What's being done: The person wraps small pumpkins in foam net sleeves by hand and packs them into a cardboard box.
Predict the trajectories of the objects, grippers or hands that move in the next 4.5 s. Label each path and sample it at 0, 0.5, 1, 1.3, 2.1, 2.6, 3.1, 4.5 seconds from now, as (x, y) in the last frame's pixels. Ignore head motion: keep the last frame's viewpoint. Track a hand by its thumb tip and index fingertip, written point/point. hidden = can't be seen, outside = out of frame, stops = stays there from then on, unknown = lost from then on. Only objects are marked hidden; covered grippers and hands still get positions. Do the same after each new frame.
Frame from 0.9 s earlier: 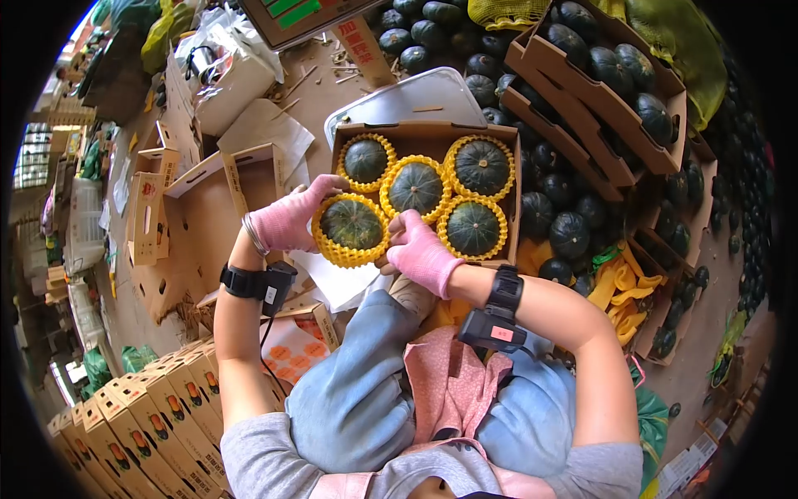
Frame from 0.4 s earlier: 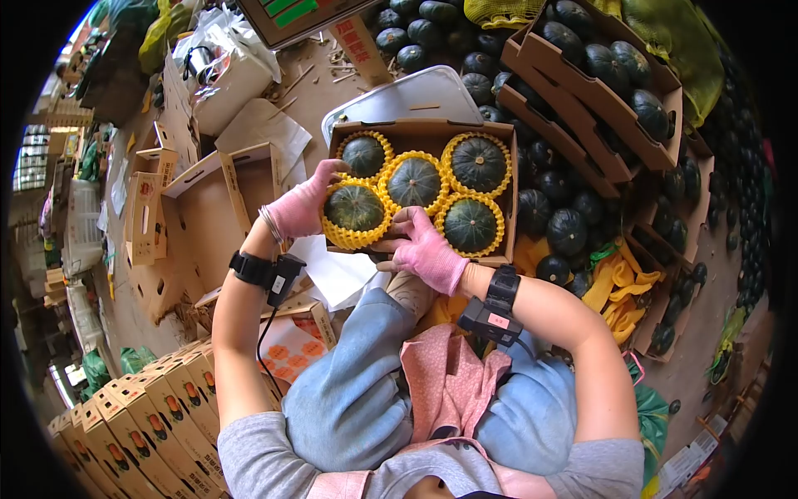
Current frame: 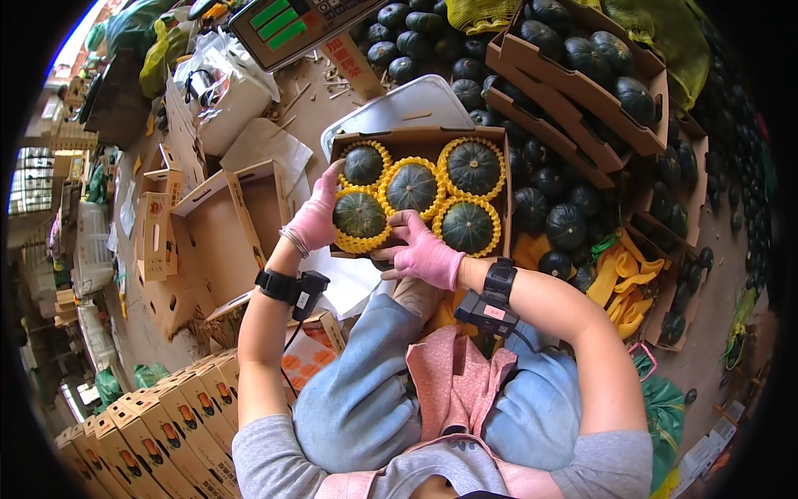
yellow foam net sleeve: hidden hidden hidden (609, 284) (536, 245) (503, 214) (492, 234) (425, 229)
left hand: (340, 223)/(345, 162) (341, 220)/(373, 182) (337, 230)/(367, 207) (371, 241)/(370, 218) (539, 259)/(523, 243) (495, 238)/(499, 223) (493, 239)/(504, 216) (413, 223)/(419, 220)
right hand: (391, 263)/(388, 222) (391, 267)/(378, 232) (628, 216)/(628, 211) (604, 293)/(614, 283) (552, 270)/(556, 263) (516, 241)/(547, 195) (511, 222)/(508, 199) (636, 227)/(639, 221)

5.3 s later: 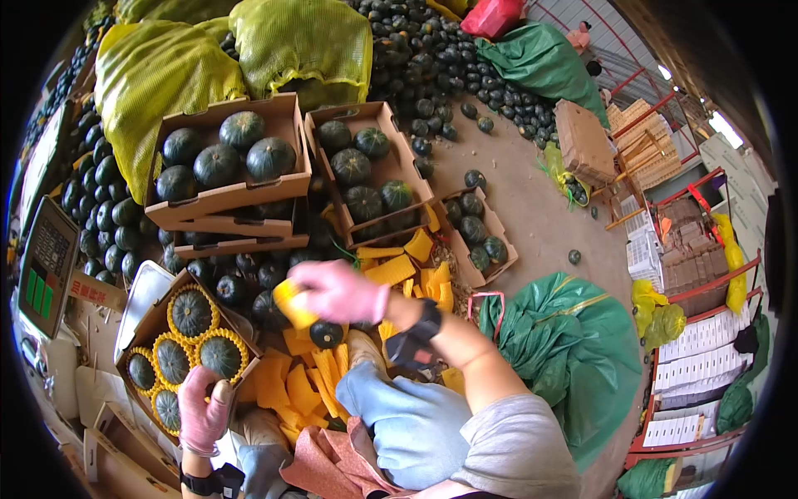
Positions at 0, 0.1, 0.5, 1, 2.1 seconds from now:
yellow foam net sleeve: (294, 303) (231, 357) (206, 361) (220, 376) (149, 338)
left hand: (228, 388)/(218, 384) (220, 383)/(207, 354) (219, 373)/(201, 364) (199, 397)/(198, 363) (124, 474)/(117, 469)
right hand: (298, 305)/(302, 302) (243, 355)/(240, 347) (215, 367)/(200, 331) (227, 364)/(206, 351) (158, 335)/(144, 326)

